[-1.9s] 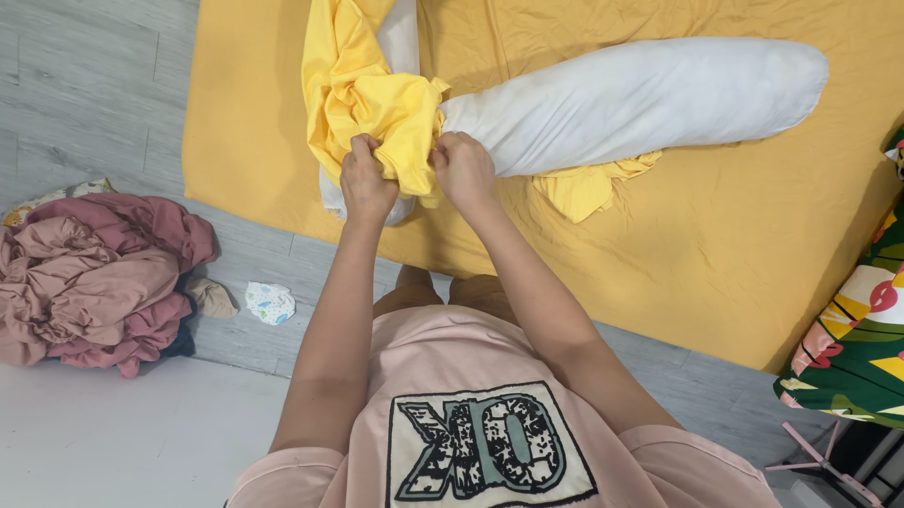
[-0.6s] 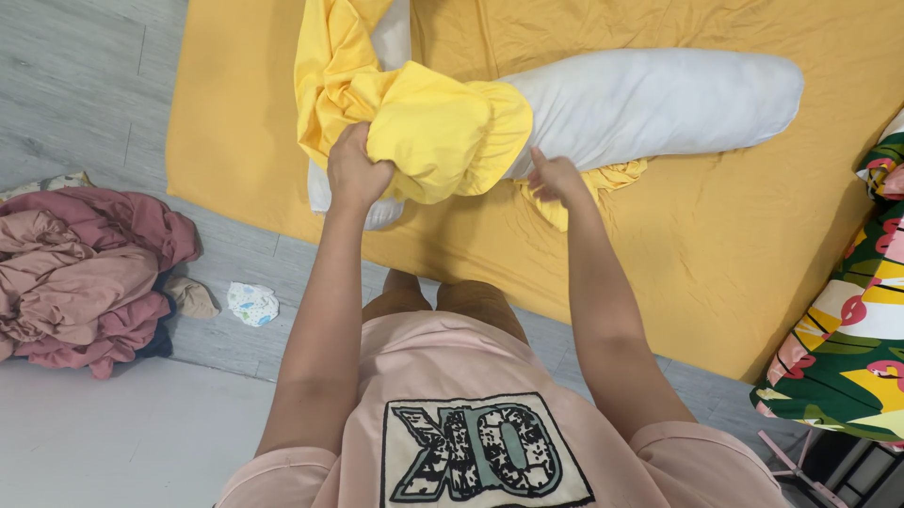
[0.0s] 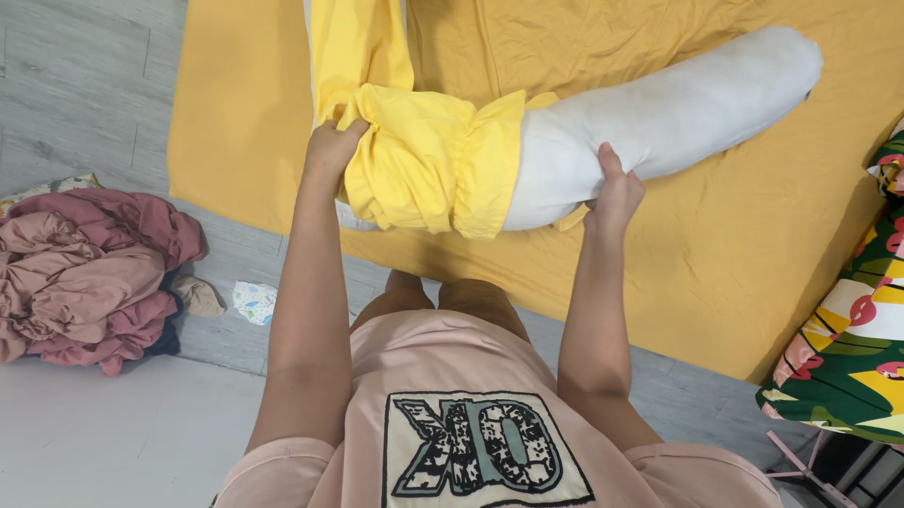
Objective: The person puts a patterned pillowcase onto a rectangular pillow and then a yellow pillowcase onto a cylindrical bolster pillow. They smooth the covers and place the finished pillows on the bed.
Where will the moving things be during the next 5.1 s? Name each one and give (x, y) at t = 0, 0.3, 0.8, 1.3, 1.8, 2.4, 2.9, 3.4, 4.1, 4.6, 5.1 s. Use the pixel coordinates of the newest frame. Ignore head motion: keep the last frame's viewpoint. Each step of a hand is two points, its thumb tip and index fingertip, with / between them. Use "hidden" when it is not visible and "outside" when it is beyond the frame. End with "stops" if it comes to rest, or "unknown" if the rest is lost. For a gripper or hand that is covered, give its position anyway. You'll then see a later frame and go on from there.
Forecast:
white cylindrical bolster pillow: (593, 141) (582, 123) (584, 110) (588, 114) (591, 115) (594, 125) (588, 139) (596, 152) (603, 173) (597, 200) (594, 204)
yellow bolster pillowcase: (395, 141) (373, 99) (369, 89) (373, 80) (376, 84) (389, 107) (387, 136) (380, 158) (367, 144) (385, 103) (387, 106)
left hand: (365, 118)/(344, 119) (352, 120)/(322, 108) (378, 155)/(370, 95) (408, 150)/(380, 92) (361, 130)/(362, 104) (356, 148)/(358, 119) (385, 121)/(372, 117) (425, 184)/(402, 139) (424, 174)/(420, 155) (441, 143)/(440, 124) (437, 164)/(430, 153)
right hand: (604, 147)/(602, 152) (565, 95)/(557, 109) (556, 75)/(543, 85) (470, 136)/(488, 152) (491, 123)/(490, 129) (556, 131)/(556, 143) (492, 132)/(506, 127) (509, 186)/(511, 189) (488, 190)/(520, 171) (478, 200)/(510, 181) (502, 167)/(512, 172)

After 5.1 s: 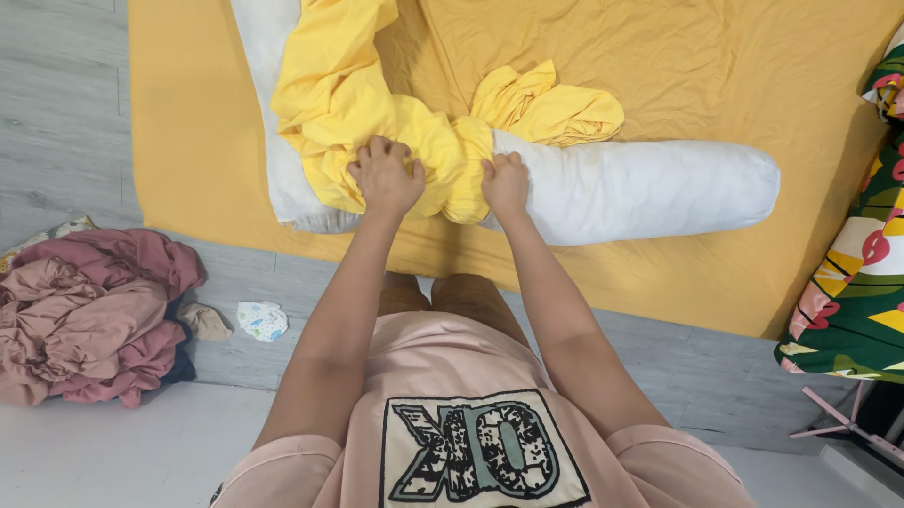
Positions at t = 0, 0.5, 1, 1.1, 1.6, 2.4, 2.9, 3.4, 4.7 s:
white cylindrical bolster pillow: (579, 190) (565, 181) (546, 185) (547, 188) (542, 190) (526, 184) (525, 195) (510, 189) (574, 163)
yellow bolster pillowcase: (360, 113) (356, 117) (334, 121) (335, 124) (332, 105) (458, 39) (436, 35) (434, 19) outside
left hand: (416, 166)/(408, 156) (367, 146)/(322, 125) (443, 173)/(439, 151) (457, 173)/(441, 146) (441, 146)/(439, 130) (511, 165)/(520, 140) (524, 161)/(530, 132) (487, 105)/(497, 70) (404, 72)/(422, 74)
right hand: (484, 162)/(494, 165) (489, 170)/(502, 173) (478, 182)/(487, 139) (475, 189)/(490, 154) (481, 183)/(504, 138) (514, 112)/(527, 107) (510, 131)/(535, 77) (484, 159)/(548, 88) (651, 100)/(644, 78)

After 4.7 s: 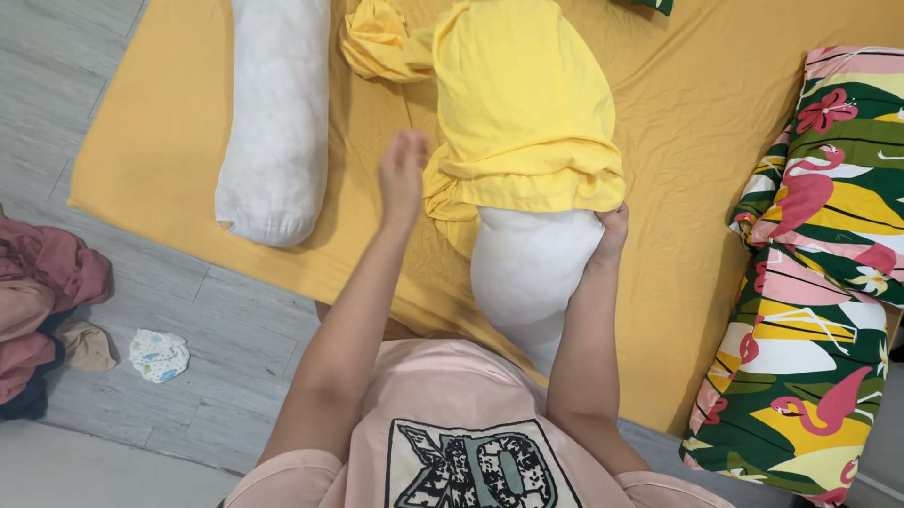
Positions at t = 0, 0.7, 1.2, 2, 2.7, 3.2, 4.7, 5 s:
white cylindrical bolster pillow: (537, 233) (548, 273) (528, 250) (500, 242) (476, 244) (488, 232) (512, 240) (495, 227)
yellow bolster pillowcase: (520, 106) (476, 122) (484, 137) (457, 119) (446, 109) (471, 101) (491, 124) (482, 111)
left hand: (414, 133)/(426, 139) (335, 46)/(309, 9) (433, 146)/(427, 137) (498, 189)/(499, 182) (476, 158)/(485, 142) (464, 173)/(472, 166) (488, 243)/(491, 240) (462, 198)/(461, 196)
right hand: (598, 193)/(593, 177) (604, 227)/(596, 195) (577, 216)/(568, 196) (527, 200)/(552, 166) (483, 209)/(512, 164) (507, 194)/(521, 158) (565, 160)/(595, 148) (522, 167)/(560, 141)

